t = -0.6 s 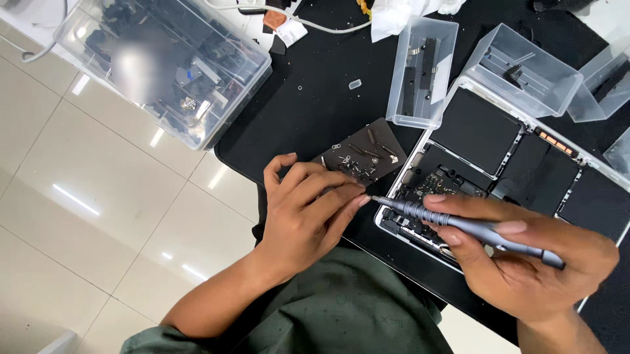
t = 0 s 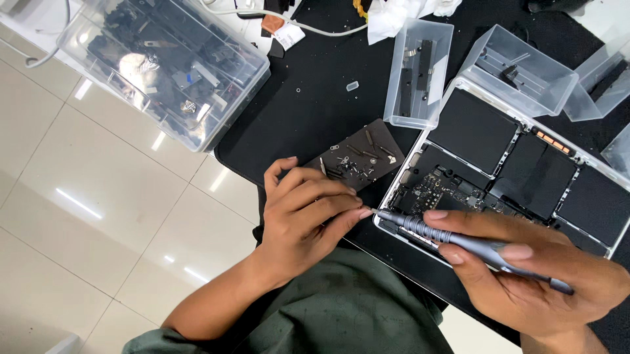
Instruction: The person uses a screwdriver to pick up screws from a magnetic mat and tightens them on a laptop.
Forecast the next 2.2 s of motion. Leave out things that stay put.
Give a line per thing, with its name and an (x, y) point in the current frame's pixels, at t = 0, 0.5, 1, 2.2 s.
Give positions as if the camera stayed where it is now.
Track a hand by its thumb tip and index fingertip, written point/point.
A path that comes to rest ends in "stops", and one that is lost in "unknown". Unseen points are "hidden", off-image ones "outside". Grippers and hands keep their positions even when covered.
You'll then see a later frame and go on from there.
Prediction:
silver-blue precision screwdriver: (472, 246) (472, 254) (466, 255) (454, 229)
tiny screw: (372, 210) (371, 223) (367, 222) hidden
left hand: (368, 207)/(360, 207) (365, 223)/(360, 216) (365, 224)/(359, 217) (383, 235)/(371, 222)
right hand: (445, 257)/(498, 244) (449, 257)/(512, 252) (439, 263)/(480, 252) (430, 234)/(450, 218)

